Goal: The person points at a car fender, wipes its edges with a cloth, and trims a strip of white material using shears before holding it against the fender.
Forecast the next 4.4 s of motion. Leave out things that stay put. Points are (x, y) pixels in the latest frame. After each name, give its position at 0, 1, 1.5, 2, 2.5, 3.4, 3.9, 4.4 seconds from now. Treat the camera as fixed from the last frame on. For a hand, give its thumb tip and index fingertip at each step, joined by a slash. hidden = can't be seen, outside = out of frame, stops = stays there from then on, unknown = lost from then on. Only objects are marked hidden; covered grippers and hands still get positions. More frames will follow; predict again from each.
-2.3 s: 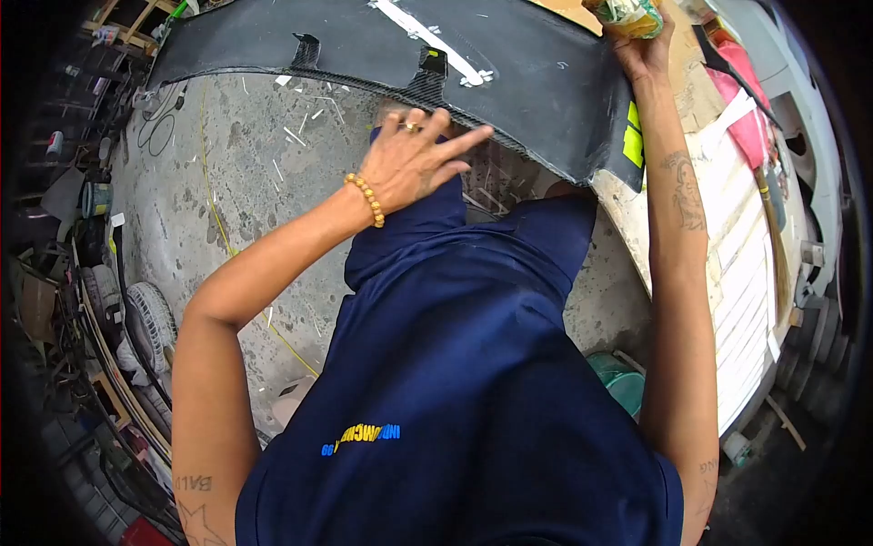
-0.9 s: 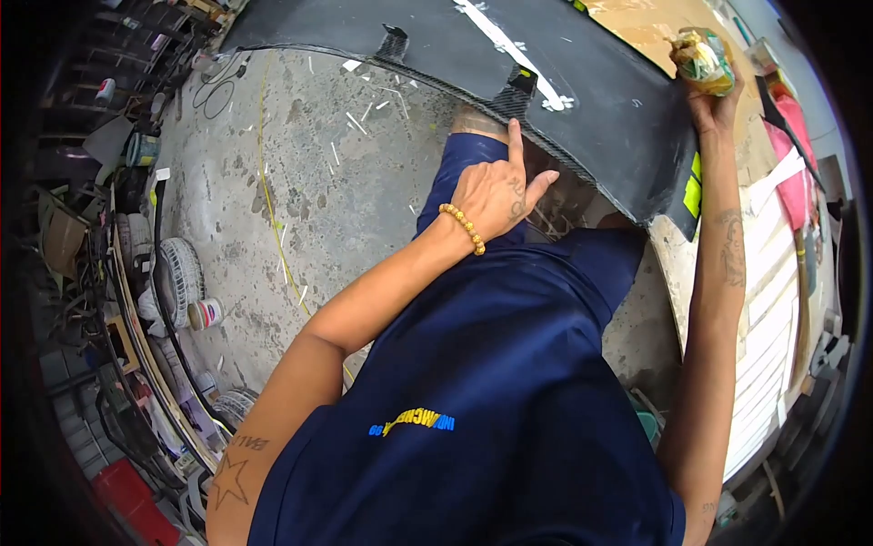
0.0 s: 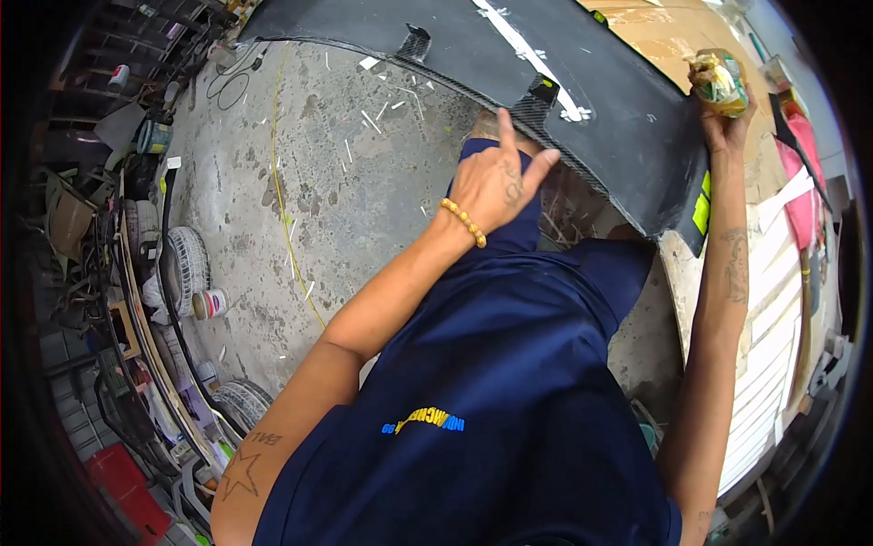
black car fender with white strips and green tape: (518, 48) (528, 60) (528, 57) (531, 59) (509, 28) (578, 11) (585, 4) outside
plastic bottle of amber liquid with green label: (720, 82) (726, 96) (727, 99) (729, 112) (725, 92) (740, 90) (761, 96) (809, 175)
left hand: (553, 161)/(490, 115) (599, 239)/(581, 160) (613, 274)/(641, 210) (592, 261)/(597, 188) (569, 173)/(573, 96) (576, 107)/(566, 45) (572, 111)/(562, 37) (570, 110)/(557, 38)
right hand: (747, 88)/(726, 67) (759, 94)/(733, 63) (759, 94)/(734, 62) (757, 90)/(732, 59) (755, 105)/(729, 74) (775, 105)/(748, 73) (794, 116)/(767, 76) (823, 196)/(810, 151)

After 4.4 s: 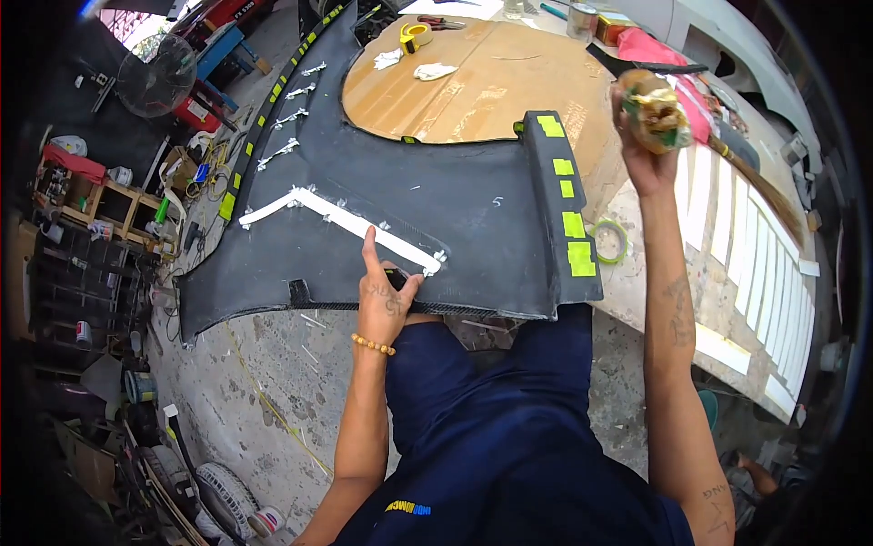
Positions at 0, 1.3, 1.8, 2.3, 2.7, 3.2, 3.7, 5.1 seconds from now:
black car fender with white strips and green tape: (355, 184) (373, 189) (396, 191) (389, 180) (394, 171) (390, 174) (385, 171) (345, 187)
plastic bottle of amber liquid with green label: (651, 111) (661, 146) (653, 199) (646, 150) (657, 122) (671, 163) (655, 118) (634, 127)
right hand: (677, 111)/(637, 86) (676, 135)/(651, 129) (663, 182)/(654, 190) (668, 145)/(649, 145) (681, 123)/(657, 114) (694, 162)/(675, 157) (672, 114)/(685, 114) (567, 173)/(562, 171)

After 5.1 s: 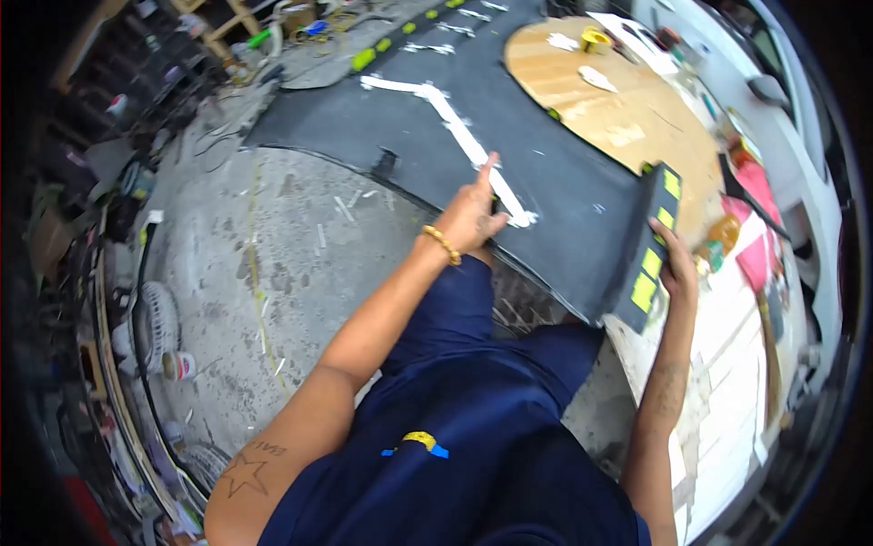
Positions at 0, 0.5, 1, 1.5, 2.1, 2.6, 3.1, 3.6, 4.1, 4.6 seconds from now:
black car fender with white strips and green tape: (484, 109) (478, 107) (479, 113) (490, 119) (503, 116) (497, 113) (486, 115) (507, 115) (541, 120) (562, 123)
left hand: (506, 217)/(492, 155) (517, 219)/(494, 149) (551, 237)/(517, 176) (511, 225)/(487, 150) (421, 74)/(424, 64) (430, 87)/(423, 80) (450, 95)/(436, 91) (473, 96)/(450, 94) (533, 114)/(499, 106) (597, 141)/(563, 136)
right hand: (654, 223)/(648, 220) (659, 223)/(652, 222) (673, 220)/(666, 218) (686, 207)/(677, 207) (690, 184)/(701, 181) (690, 146)/(701, 136) (661, 121)/(669, 92) (578, 374)/(591, 345) (627, 372)/(635, 359) (689, 256)/(697, 240)

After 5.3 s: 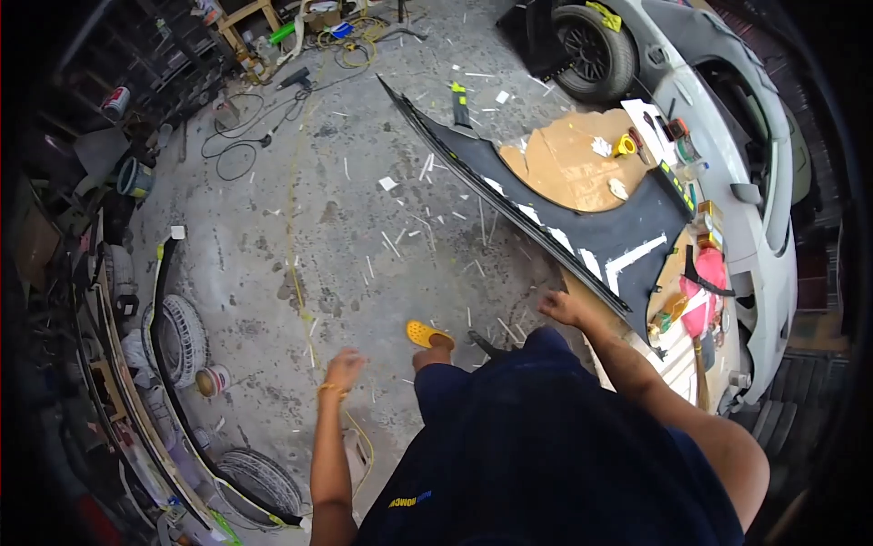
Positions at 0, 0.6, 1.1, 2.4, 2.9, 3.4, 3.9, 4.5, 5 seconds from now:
tape roll in yellow dispenser: (625, 145) (625, 145) (625, 145) (625, 145) (625, 145) (619, 154) (627, 140) (656, 142) (665, 148)
red and black screwdriver: (636, 136) (636, 136) (636, 136) (636, 136) (636, 136) (636, 136) (636, 136) (653, 140) (655, 132)
left hand: (363, 359)/(355, 351) (233, 317)/(236, 319) (212, 226)/(214, 234) outside/(402, 1) outside (581, 22)/(577, 23) (643, 106)/(652, 113) (649, 131)/(660, 137) (656, 128)/(666, 134)
right hand: (539, 309)/(545, 303) (426, 225)/(429, 231) (344, 97)/(347, 104) (418, 49)/(416, 58) (558, 73)/(550, 71) (624, 153)/(608, 155) (622, 138)/(622, 151) (652, 142)/(655, 153) (663, 148)/(663, 158)

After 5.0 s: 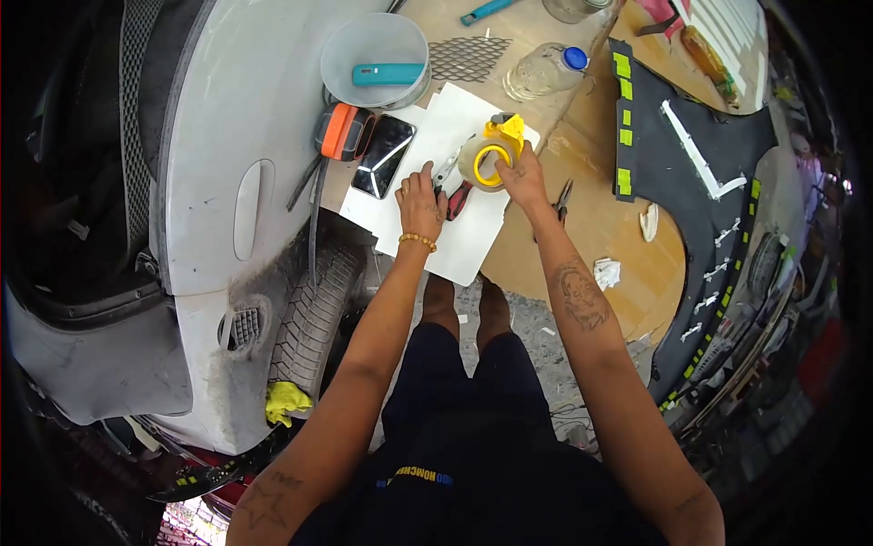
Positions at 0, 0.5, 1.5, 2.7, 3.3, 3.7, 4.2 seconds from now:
tape roll in yellow dispenser: (491, 154) (498, 158) (456, 140) stops
black-handled scissors: (438, 180) (412, 198) (378, 286) (540, 382) (587, 470) (611, 478) (639, 467)
red and black pliers: (562, 202) (562, 202) (559, 207) (488, 199) stops
left hand: (440, 194)/(428, 163) (414, 216)/(390, 191) (383, 307)/(363, 285) (533, 408)/(554, 385) (580, 483)/(598, 476) (611, 484)/(623, 484) (637, 475)/(649, 471)
right hand: (497, 161)/(513, 147) (501, 164)/(520, 151) (542, 218)/(568, 218) (571, 406)/(568, 400) (497, 479)/(493, 475) (507, 481)/(505, 475) (551, 486)/(551, 481)

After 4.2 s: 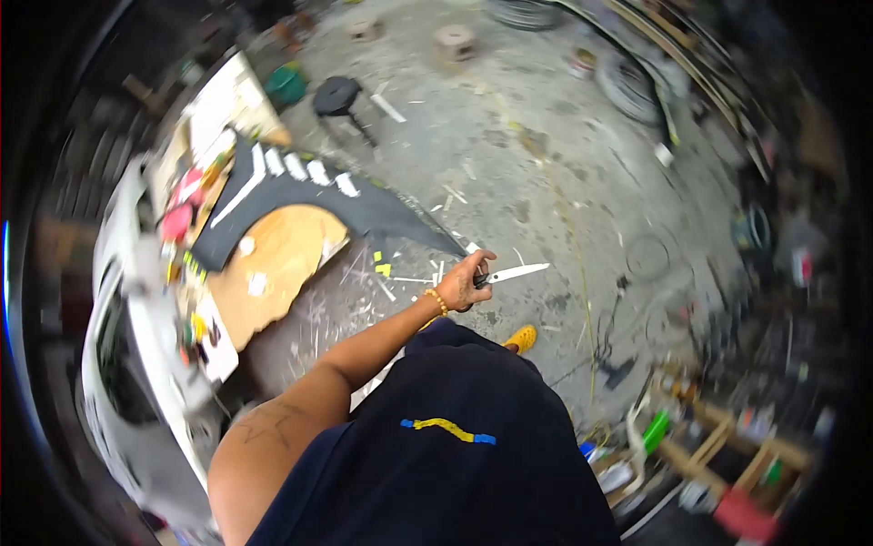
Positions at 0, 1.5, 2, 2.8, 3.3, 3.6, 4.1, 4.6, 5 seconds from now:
black-handled scissors: (499, 276) (454, 9) (332, 30) (339, 103) (347, 126) (432, 94) (563, 134) (633, 319) (570, 438)
left hand: (488, 288)/(492, 258) (455, 20)/(438, 11) (345, 38)/(323, 37) (343, 94)/(342, 106) (351, 112)/(354, 129) (425, 83)/(445, 91) (550, 114)/(575, 133) (636, 289)/(643, 325) (584, 419)/(573, 449)
right hand: (557, 428)/(556, 421) (456, 6)/(455, 15) (338, 22)/(341, 31) (260, 98)/(267, 104) (252, 159)/(259, 162) (302, 165)/(310, 167) (453, 186)/(457, 187) (517, 318)/(511, 317) (447, 387)/(443, 379)

